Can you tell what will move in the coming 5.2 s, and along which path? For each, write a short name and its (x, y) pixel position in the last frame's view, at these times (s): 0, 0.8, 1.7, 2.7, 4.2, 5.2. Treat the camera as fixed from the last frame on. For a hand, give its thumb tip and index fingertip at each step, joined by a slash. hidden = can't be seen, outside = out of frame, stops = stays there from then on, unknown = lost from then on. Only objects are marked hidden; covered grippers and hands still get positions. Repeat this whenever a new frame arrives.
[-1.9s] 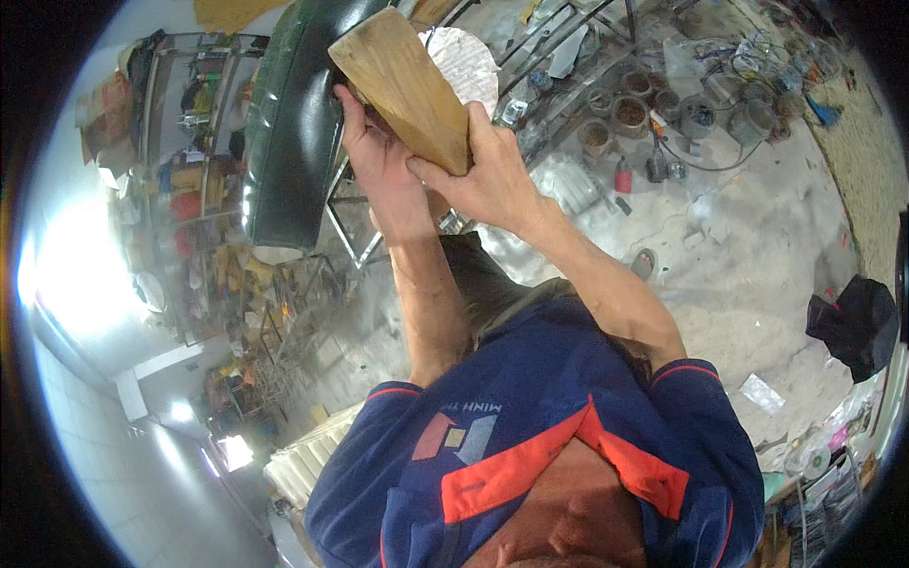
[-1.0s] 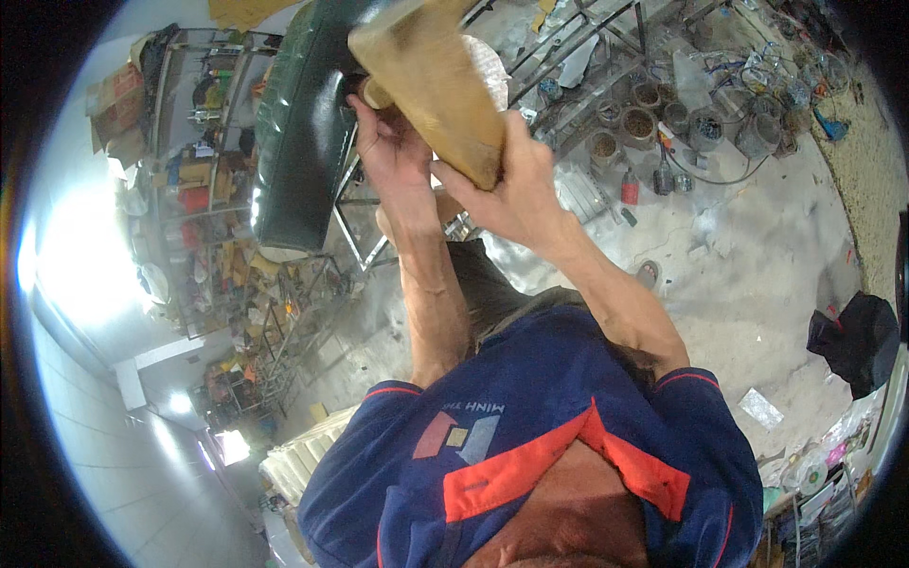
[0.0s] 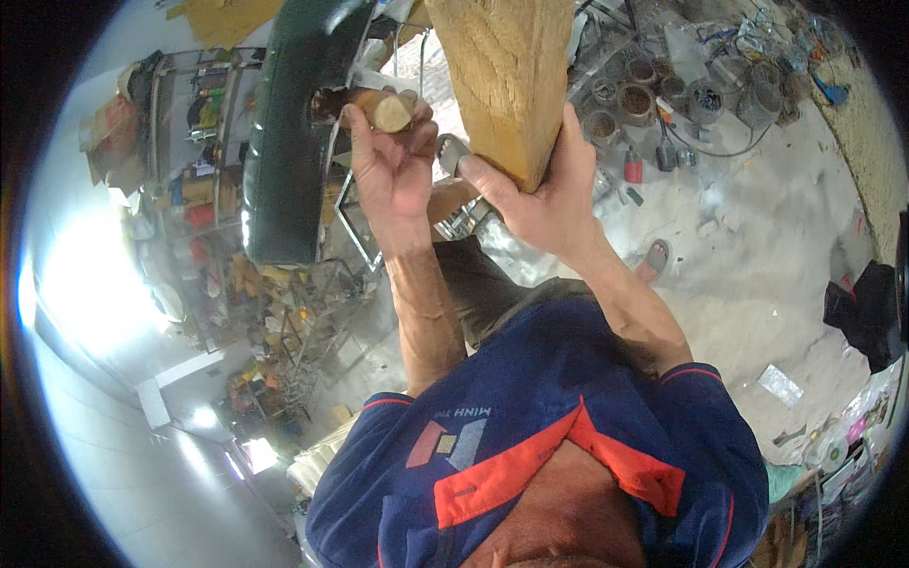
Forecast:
wooden block mallet: (507, 78) (533, 92) (418, 125) (525, 96) (429, 110) (396, 119)
wooden-handled chisel: (374, 108) (359, 119) (354, 116) (379, 107) (351, 103) (392, 108)
left hand: (339, 111)/(382, 92) (327, 130)/(356, 98) (330, 117)/(350, 99) (352, 112)/(388, 90) (323, 110)/(344, 95) (328, 114)/(348, 89)
right hand: (461, 166)/(512, 110) (499, 152)/(530, 112) (441, 199)/(466, 149) (493, 170)/(526, 137) (442, 186)/(470, 143) (425, 187)/(458, 141)

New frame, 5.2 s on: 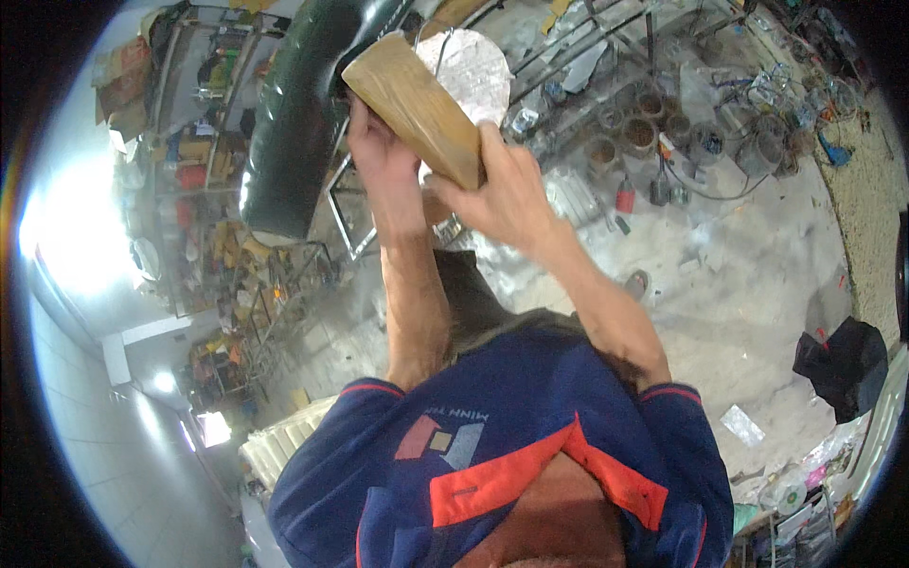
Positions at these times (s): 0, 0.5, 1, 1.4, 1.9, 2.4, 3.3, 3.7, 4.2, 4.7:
wooden block mallet: (416, 111) (569, 137) (592, 173) (586, 168) (547, 152) (454, 122) (428, 110) (510, 109) (556, 121) (488, 103)
wooden-handled chisel: (414, 99) (443, 108) (444, 149) (436, 125) (393, 84) (381, 86) (372, 83) (417, 86) (422, 91) (396, 81)
left hand: (348, 93)/(372, 73) (427, 112)/(461, 91) (440, 165)/(470, 131) (435, 146)/(467, 114) (360, 92)/(395, 68) (359, 82)/(387, 70) (341, 73)/(370, 70) (390, 79)/(428, 78) (412, 93)/(450, 84) (359, 77)/(395, 66)
right hand: (432, 181)/(471, 143) (538, 177)/(558, 153) (567, 205)/(586, 184) (562, 205)/(582, 185) (522, 202)/(552, 172) (446, 216)/(489, 173) (440, 183)/(479, 148) (461, 187)/(508, 147) (502, 173)/(540, 145) (457, 193)/(506, 153)

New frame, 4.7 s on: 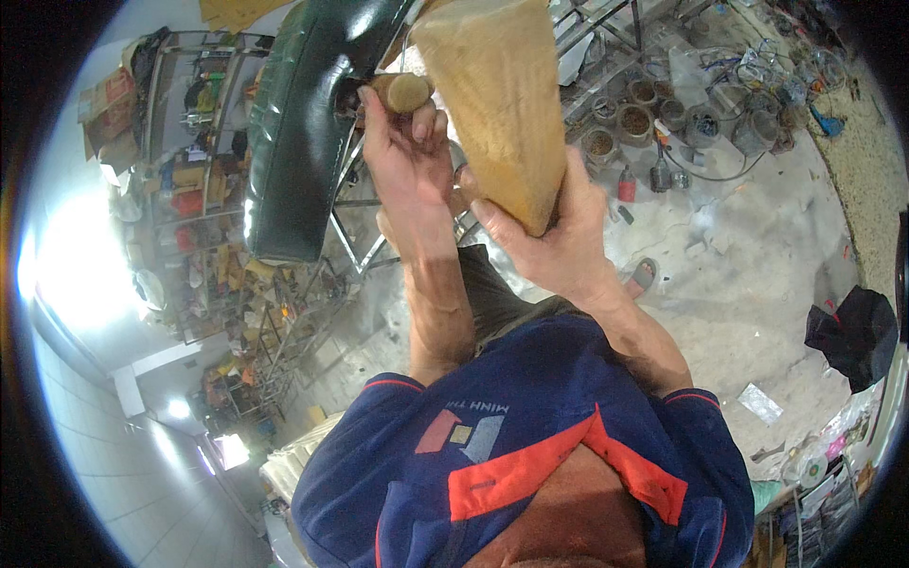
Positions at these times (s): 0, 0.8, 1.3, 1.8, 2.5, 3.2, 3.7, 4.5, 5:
wooden block mallet: (500, 111) (448, 121) (444, 100) (506, 105) (440, 123) (473, 112) (447, 150) (537, 124) (433, 114)
wooden-handled chisel: (396, 92) (374, 93) (374, 95) (398, 90) (395, 92) (393, 93) (365, 96) (368, 100) (370, 103)
left hand: (357, 92)/(394, 77) (343, 90)/(377, 79) (341, 96)/(368, 81) (366, 104)/(402, 79) (351, 112)/(379, 96) (374, 110)/(397, 92) (361, 119)/(394, 92) (356, 117)/(373, 96) (345, 106)/(366, 85)
right hand: (475, 207)/(523, 161) (444, 201)/(482, 161) (442, 183)/(488, 138) (469, 191)/(519, 149) (446, 213)/(487, 166) (452, 197)/(494, 149) (457, 224)/(500, 183) (440, 207)/(487, 148) (446, 190)/(479, 151)

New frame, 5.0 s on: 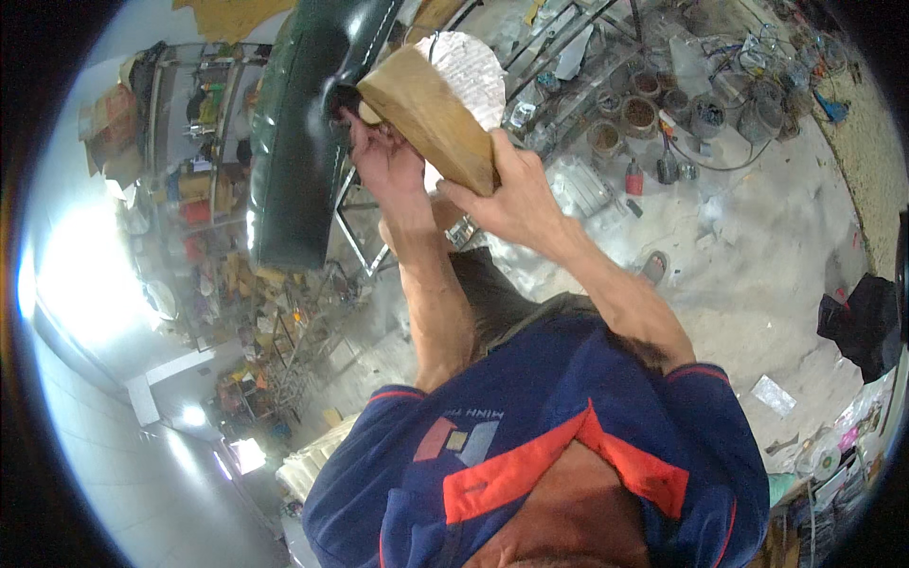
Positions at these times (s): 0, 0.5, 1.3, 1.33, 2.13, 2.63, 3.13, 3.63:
wooden block mallet: (430, 119) (518, 122) (412, 165) (416, 162) (485, 138) (557, 151) (557, 284) (621, 288)
wooden-handled chisel: (368, 111) (416, 104) hidden hidden (373, 111) (469, 182) (486, 233) (357, 258)
left hand: (343, 115)/(362, 93) (382, 107)/(418, 91) (379, 154)/(370, 111) (380, 154)/(366, 111) (338, 115)/(370, 98) (470, 208)/(494, 178) (540, 291)/(539, 280) (362, 281)/(336, 255)
right hand: (447, 195)/(479, 154) (497, 196)/(538, 164) (443, 241)/(483, 184) (443, 239)/(481, 181) (477, 210)/(514, 173) (531, 221)/(555, 172) (574, 351)/(553, 295) (617, 327)/(615, 289)

